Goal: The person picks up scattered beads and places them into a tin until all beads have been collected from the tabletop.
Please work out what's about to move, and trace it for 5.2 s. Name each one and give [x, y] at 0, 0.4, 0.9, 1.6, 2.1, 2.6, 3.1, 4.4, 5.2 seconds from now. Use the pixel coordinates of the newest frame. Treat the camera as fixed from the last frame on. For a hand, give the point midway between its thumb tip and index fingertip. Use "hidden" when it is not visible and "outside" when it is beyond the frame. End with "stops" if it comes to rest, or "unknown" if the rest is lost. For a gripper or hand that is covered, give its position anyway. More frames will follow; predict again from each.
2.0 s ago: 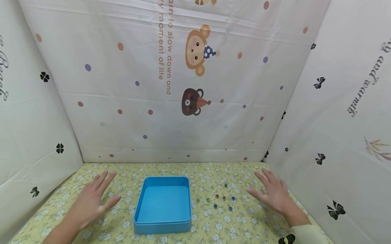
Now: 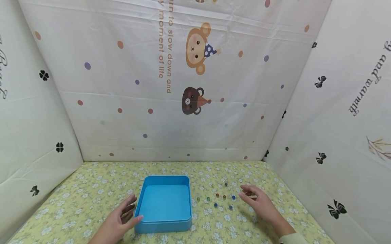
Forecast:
right hand: [241, 191] [240, 192] [239, 193] [233, 197] [233, 200] stops

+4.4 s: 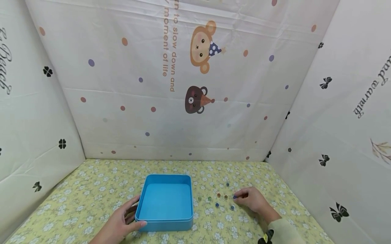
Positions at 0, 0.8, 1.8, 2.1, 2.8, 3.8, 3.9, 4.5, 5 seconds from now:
dark blue glass bead: [235, 197] [235, 197] [235, 196] [235, 195] [233, 194] [227, 191] [226, 190] [221, 190] [216, 190]
right hand: [235, 202] [235, 202] [234, 202] [235, 200] [233, 200] [226, 194] [226, 194] [221, 193] [217, 194]

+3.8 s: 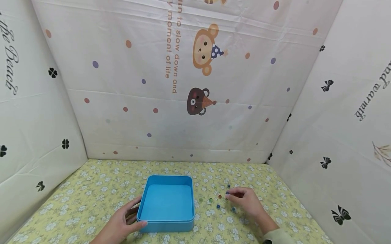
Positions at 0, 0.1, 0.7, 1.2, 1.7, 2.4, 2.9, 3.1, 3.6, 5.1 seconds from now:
dark blue glass bead: [228, 192] [227, 192] [223, 191] [218, 192] [213, 193] [209, 194] [208, 192] [208, 191] [205, 190] [196, 190]
right hand: [228, 196] [227, 195] [223, 194] [218, 195] [213, 197] [209, 197] [208, 195] [208, 195] [205, 193] [196, 194]

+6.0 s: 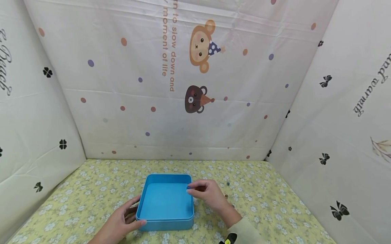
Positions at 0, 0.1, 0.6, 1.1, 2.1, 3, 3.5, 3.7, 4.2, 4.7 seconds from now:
dark blue glass bead: [189, 188] [187, 187] [185, 186] [182, 185] [173, 184] [165, 187] [165, 191] [164, 193] [163, 193] [148, 199]
right hand: [188, 191] [187, 191] [183, 190] [179, 190] [169, 189] [161, 192] [161, 196] stops

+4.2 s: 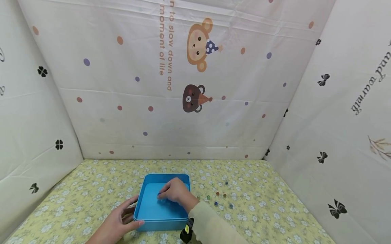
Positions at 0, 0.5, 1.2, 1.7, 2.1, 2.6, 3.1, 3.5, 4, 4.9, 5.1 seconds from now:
dark blue glass bead: [159, 195] [141, 200] stops
right hand: [158, 199] [157, 198] [159, 195] [163, 192] [171, 191] [180, 189] [190, 188] [200, 188] [209, 189] [218, 192] [220, 193]

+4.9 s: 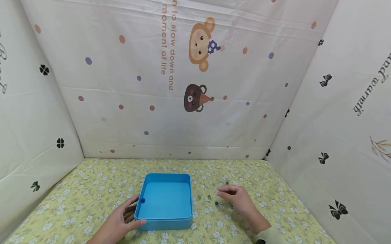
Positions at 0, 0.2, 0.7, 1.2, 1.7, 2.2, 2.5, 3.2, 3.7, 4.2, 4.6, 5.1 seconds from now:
right hand: [219, 192] [221, 193] [223, 197] [225, 201] [229, 204] [230, 207] stops

